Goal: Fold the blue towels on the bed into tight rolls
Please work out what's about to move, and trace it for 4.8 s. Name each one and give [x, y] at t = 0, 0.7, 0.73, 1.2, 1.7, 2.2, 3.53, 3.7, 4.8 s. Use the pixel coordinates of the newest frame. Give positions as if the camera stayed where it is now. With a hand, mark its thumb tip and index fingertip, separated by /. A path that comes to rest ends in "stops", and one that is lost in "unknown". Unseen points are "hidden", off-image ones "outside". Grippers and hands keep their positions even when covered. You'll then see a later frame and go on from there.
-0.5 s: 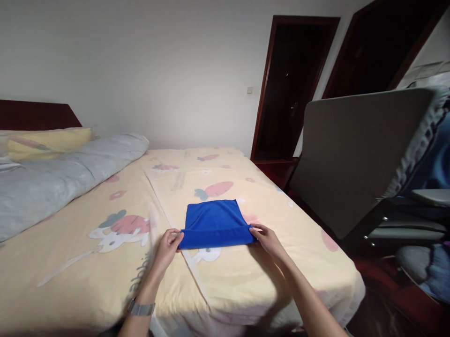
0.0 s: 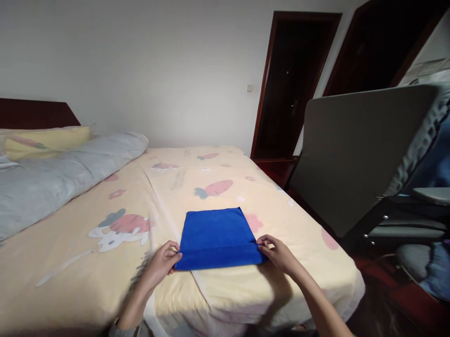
blue towel: [218, 240] [218, 243] [218, 243] [216, 231] [217, 229] [217, 234] [217, 240] [215, 235] [216, 250]
left hand: [183, 253]/[178, 253] [174, 279]/[191, 260] [173, 280]/[190, 259] [182, 243]/[183, 246] [184, 235]/[183, 243] [183, 237]/[178, 235] [177, 257]/[183, 247] [179, 242]/[180, 237] [178, 268]/[184, 249]
right hand: [259, 247]/[257, 246] [267, 269]/[250, 249] [267, 269]/[250, 248] [255, 237]/[253, 233] [249, 231]/[249, 233] [253, 230]/[252, 226] [258, 248]/[250, 238] [253, 235]/[248, 230] [262, 261]/[248, 238]

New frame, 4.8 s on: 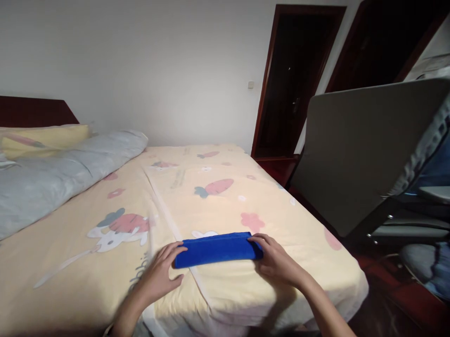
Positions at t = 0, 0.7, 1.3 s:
blue towel: [217, 250] [216, 236] [216, 240]
left hand: [178, 268]/[185, 249] [181, 246]/[180, 245] [183, 245]/[178, 245]
right hand: [264, 261]/[250, 238] [250, 232]/[246, 227] [253, 232]/[253, 235]

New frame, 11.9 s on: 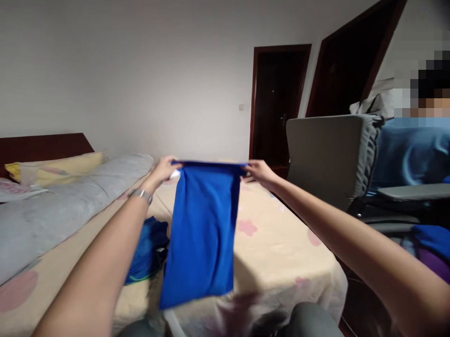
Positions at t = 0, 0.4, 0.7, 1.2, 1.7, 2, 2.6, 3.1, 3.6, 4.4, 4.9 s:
blue towel: [204, 229] [199, 171] [210, 228] [211, 235] [211, 234] [211, 234] [212, 235] [211, 237] [211, 237] [212, 238] [211, 230]
right hand: [236, 166]/[243, 171] [247, 168]/[242, 164] [248, 251]/[243, 252] [244, 256]/[253, 260] [245, 256]/[258, 261] [245, 258]/[261, 263] [246, 261]/[256, 266] [246, 267]/[257, 269] [249, 265]/[253, 265] [254, 278]/[246, 267] [251, 257]/[248, 261]

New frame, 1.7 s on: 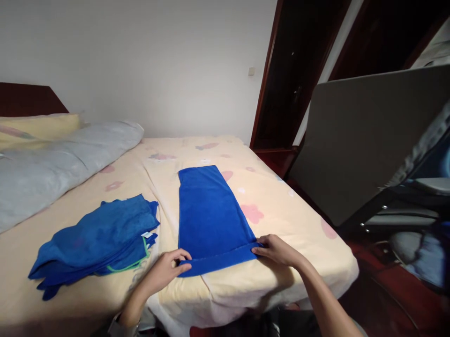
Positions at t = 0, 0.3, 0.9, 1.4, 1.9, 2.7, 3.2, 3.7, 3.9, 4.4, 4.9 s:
left hand: [191, 263]/[191, 260] [185, 253]/[186, 252] [182, 257]/[180, 261] [180, 265]/[180, 265] [178, 266]/[175, 269] [169, 285]/[176, 276] [170, 257]/[173, 259] [175, 252]/[176, 243] unknown
right hand: [252, 248]/[267, 254] [253, 252]/[271, 257] [253, 254]/[264, 258] [252, 261]/[264, 262] [254, 257]/[259, 256] [261, 274]/[250, 258] [258, 249]/[253, 252] [252, 243]/[248, 238] [254, 240]/[250, 239] [252, 249]/[249, 244] [235, 260]/[226, 253]

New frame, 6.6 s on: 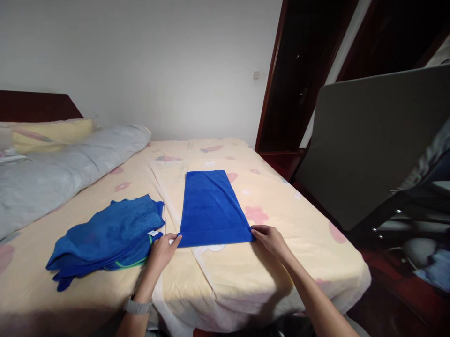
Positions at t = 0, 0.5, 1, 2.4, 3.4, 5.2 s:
blue towel: [212, 209] [211, 209] [213, 210] [214, 221] [213, 214] [214, 217]
left hand: [180, 235]/[179, 240] [182, 232]/[179, 237] [179, 232]/[174, 231] [174, 268]/[187, 253] [178, 247]/[177, 242] [178, 241]/[174, 237]
right hand: [251, 230]/[249, 229] [249, 227]/[250, 229] [254, 227]/[255, 227] [260, 256]/[251, 248] [258, 245]/[250, 241] [255, 234]/[253, 230]

